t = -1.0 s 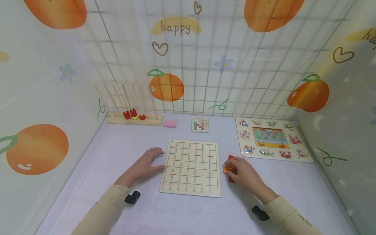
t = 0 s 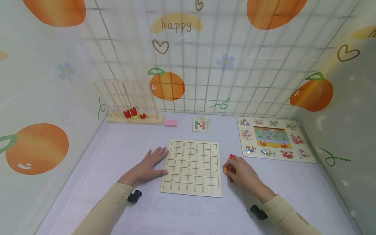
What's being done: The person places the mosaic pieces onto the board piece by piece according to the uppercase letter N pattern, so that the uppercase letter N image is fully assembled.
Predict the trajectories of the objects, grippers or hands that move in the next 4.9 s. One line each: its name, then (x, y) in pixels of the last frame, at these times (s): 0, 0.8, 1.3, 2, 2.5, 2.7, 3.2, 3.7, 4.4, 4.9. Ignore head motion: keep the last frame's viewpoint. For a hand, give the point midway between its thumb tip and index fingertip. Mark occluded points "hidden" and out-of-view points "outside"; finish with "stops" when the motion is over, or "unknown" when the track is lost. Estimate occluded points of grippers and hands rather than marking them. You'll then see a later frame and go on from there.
orange square mosaic tile: (226, 170) (224, 167) (220, 162) (209, 158) (200, 157) stops
right hand: (224, 171) (222, 167) (219, 161) (207, 157) (200, 156) (199, 157) (198, 159) (198, 158) (212, 159) (226, 162)

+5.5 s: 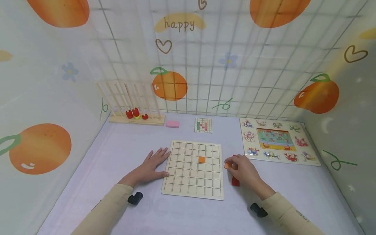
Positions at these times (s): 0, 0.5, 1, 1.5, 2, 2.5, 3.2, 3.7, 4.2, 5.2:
orange square mosaic tile: (227, 166) (227, 166) (226, 164) (219, 163) (208, 165) (201, 167) stops
right hand: (226, 166) (225, 166) (225, 163) (217, 162) (206, 164) (200, 167) (200, 167) (199, 168) (205, 169) (235, 170)

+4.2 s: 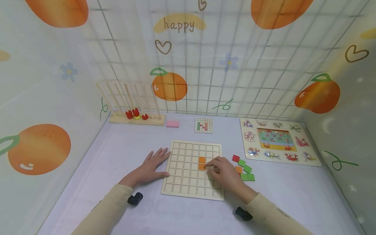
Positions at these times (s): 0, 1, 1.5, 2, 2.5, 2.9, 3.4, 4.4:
orange square mosaic tile: (239, 170) (238, 170) (238, 169) (236, 167) (235, 166) (235, 167) (233, 166) (215, 171)
right hand: (205, 169) (236, 171) (235, 169) (234, 168) (233, 168) (233, 168) (231, 164) (214, 170)

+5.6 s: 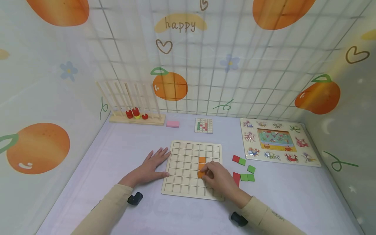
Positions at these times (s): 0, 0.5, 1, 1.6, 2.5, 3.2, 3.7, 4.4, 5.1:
red square mosaic tile: (237, 183) (237, 183) (237, 183) (236, 182) (235, 182) (234, 178) (232, 173) (233, 174) (230, 172)
red square mosaic tile: (236, 176) (236, 176) (236, 176) (236, 176) (236, 176) (234, 170) (233, 165) stops
right hand: (200, 175) (200, 176) (200, 176) (207, 175) (229, 180) (231, 178) (230, 173) (229, 175) (228, 171)

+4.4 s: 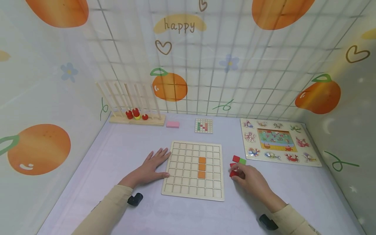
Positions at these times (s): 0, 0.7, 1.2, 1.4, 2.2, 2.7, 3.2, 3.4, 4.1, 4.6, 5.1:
red square mosaic tile: (233, 174) (230, 173) (226, 172) (222, 174) (207, 178) (201, 183) stops
right hand: (229, 175) (228, 172) (224, 172) (220, 173) (206, 178) (200, 182) (201, 183) (201, 183) (201, 184) (203, 183) (212, 178)

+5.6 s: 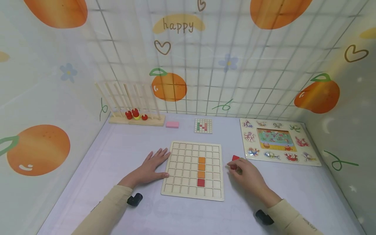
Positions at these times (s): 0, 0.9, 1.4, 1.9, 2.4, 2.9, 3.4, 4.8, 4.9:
red square mosaic tile: (233, 166) (230, 169) (230, 170) (230, 170) (229, 170) (225, 168) (213, 169) (193, 174) (193, 174)
right hand: (227, 169) (227, 170) (227, 171) (225, 171) (226, 170) (223, 168) (211, 169) (191, 175) (191, 174)

